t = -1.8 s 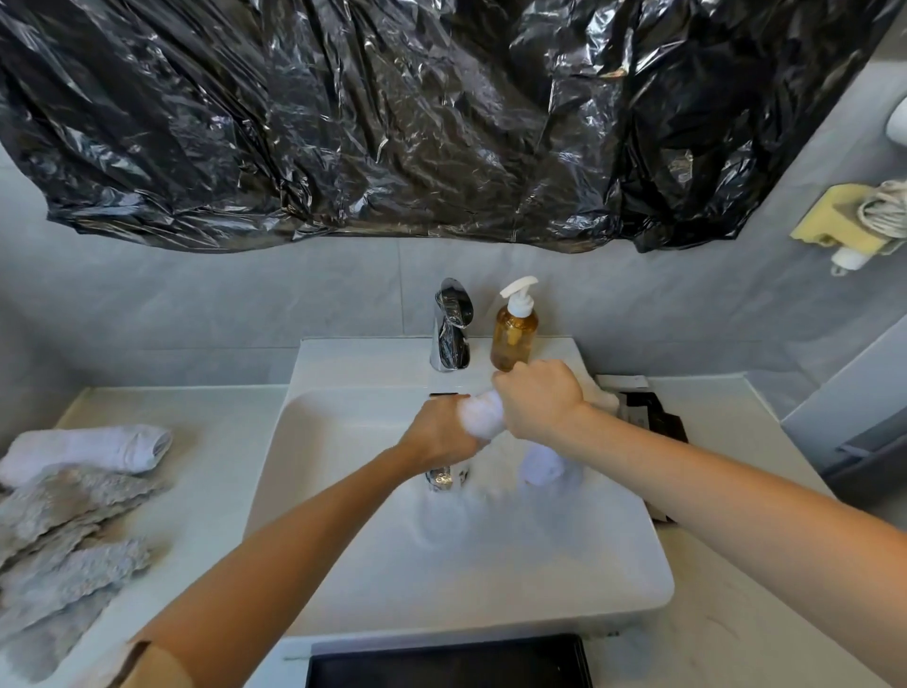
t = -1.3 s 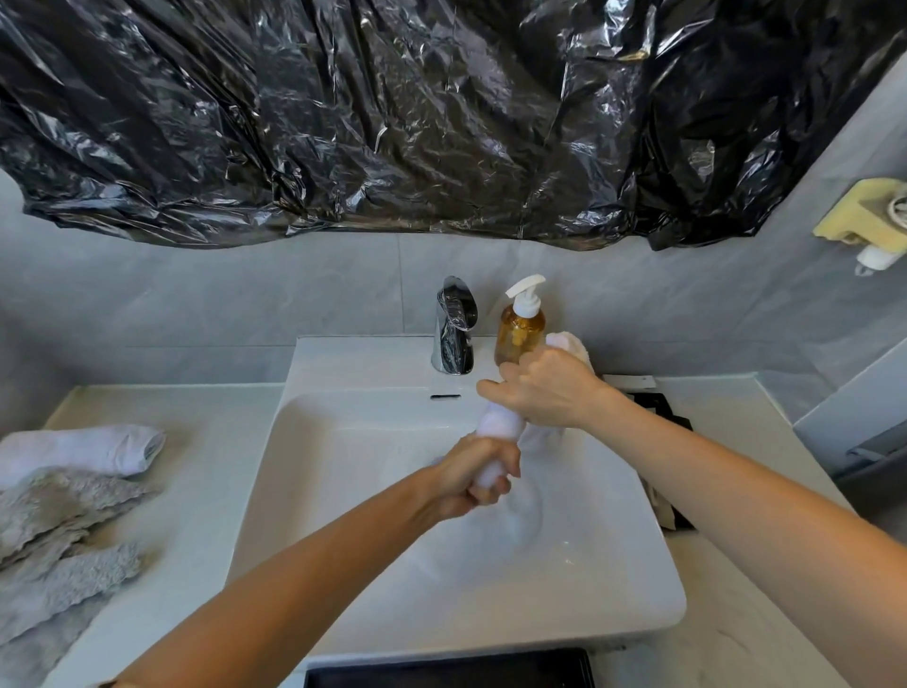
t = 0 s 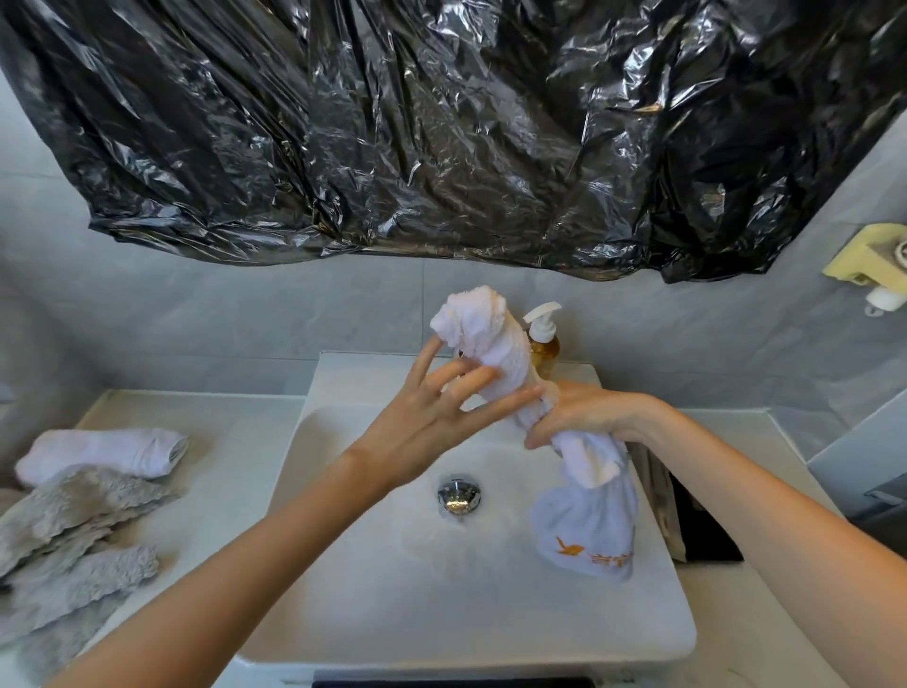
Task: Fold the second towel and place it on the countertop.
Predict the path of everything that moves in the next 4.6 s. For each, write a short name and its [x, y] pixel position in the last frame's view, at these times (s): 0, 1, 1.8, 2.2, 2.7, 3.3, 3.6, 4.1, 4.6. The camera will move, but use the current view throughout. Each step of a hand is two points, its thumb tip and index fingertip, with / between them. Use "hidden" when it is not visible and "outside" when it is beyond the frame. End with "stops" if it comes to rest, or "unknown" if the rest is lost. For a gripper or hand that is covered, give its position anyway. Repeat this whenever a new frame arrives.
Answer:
white towel with orange logo: [546, 411] [473, 453] [490, 420] [502, 423] [482, 435] [465, 458] [454, 503] [455, 487] [442, 482]
left hand: [458, 383]/[528, 374] [475, 488]/[468, 486] [493, 434]/[496, 449] [454, 458]/[467, 382] [437, 414]/[453, 390] [484, 496]/[482, 488] [485, 477]/[479, 465] [475, 461]/[471, 452] [477, 463]/[469, 458]
right hand: [513, 448]/[518, 431] [491, 425]/[441, 393] [518, 432]/[525, 402] [493, 454]/[488, 427] [475, 483]/[492, 457] [504, 454]/[489, 434] [495, 442]/[495, 402] [496, 428]/[503, 412] [502, 437]/[502, 413]

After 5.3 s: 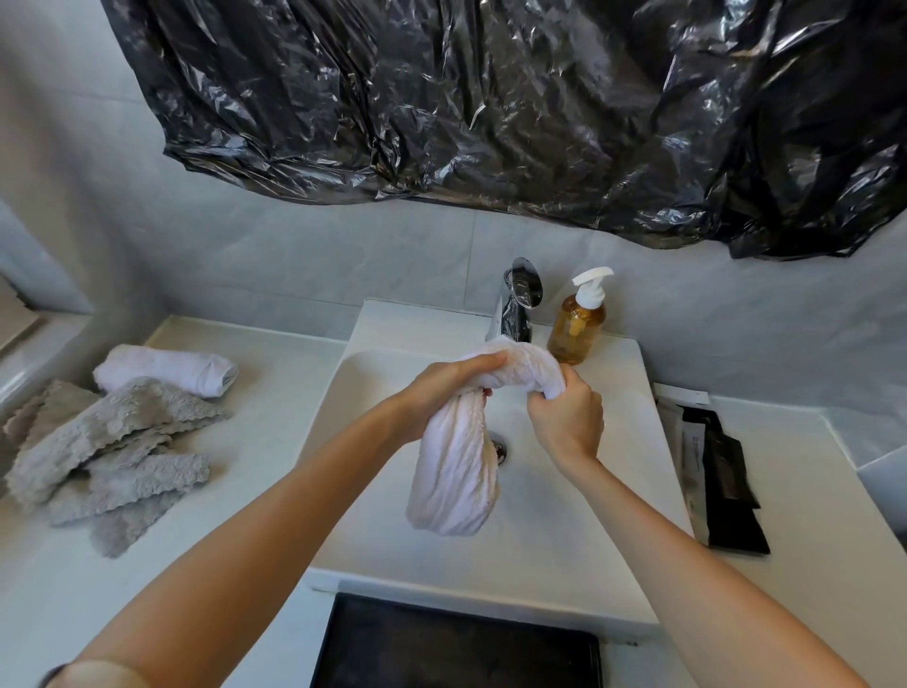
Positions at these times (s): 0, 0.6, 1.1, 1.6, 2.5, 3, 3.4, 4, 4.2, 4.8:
white towel with orange logo: [462, 418] [454, 386] [425, 377] [431, 356] outside outside outside [38, 241] [57, 297] [100, 334]
left hand: [508, 358]/[498, 386] [490, 350]/[489, 362] [464, 396]/[428, 367] [448, 323]/[410, 272] outside outside outside outside outside outside
right hand: [534, 388]/[539, 378] [512, 382]/[528, 343] [477, 338]/[476, 300] [447, 242]/[447, 243] outside outside outside [115, 261]/[109, 270] [165, 246]/[182, 262] [193, 222]/[211, 225]

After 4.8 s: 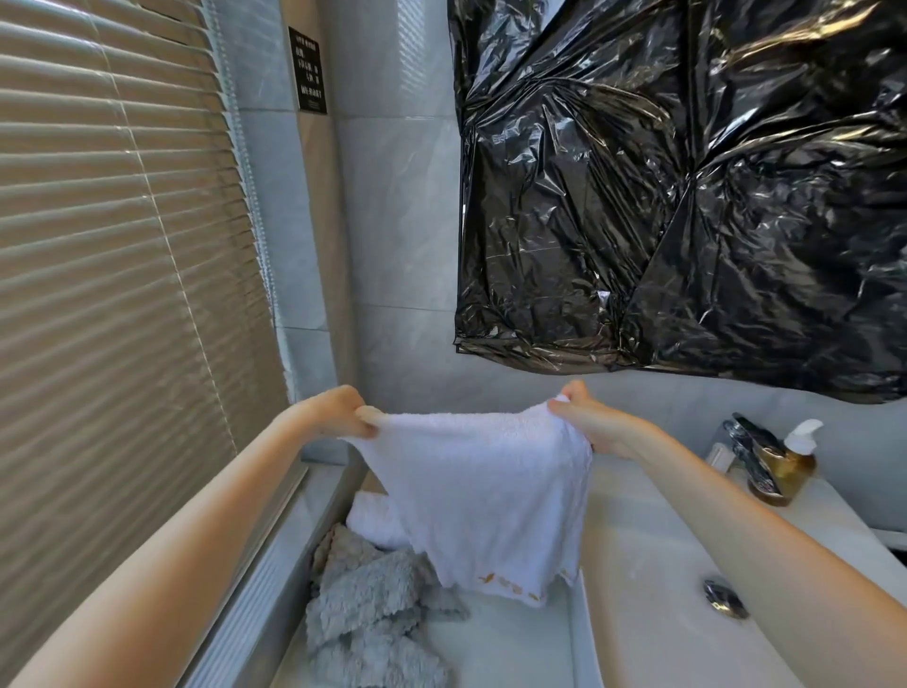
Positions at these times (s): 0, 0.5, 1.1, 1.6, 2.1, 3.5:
white towel with orange logo: [482, 489] [451, 484] [471, 469] [482, 487] [495, 427] [482, 475]
left hand: [365, 430]/[357, 433] [364, 341]/[367, 363] [364, 387]/[365, 398] [414, 380]/[416, 398] [457, 333]/[453, 326] [472, 486]/[451, 455]
right hand: [550, 402]/[559, 404] [550, 447]/[576, 419] [560, 408]/[580, 405] [558, 363]/[547, 367] [524, 374]/[538, 363] [522, 451]/[507, 449]

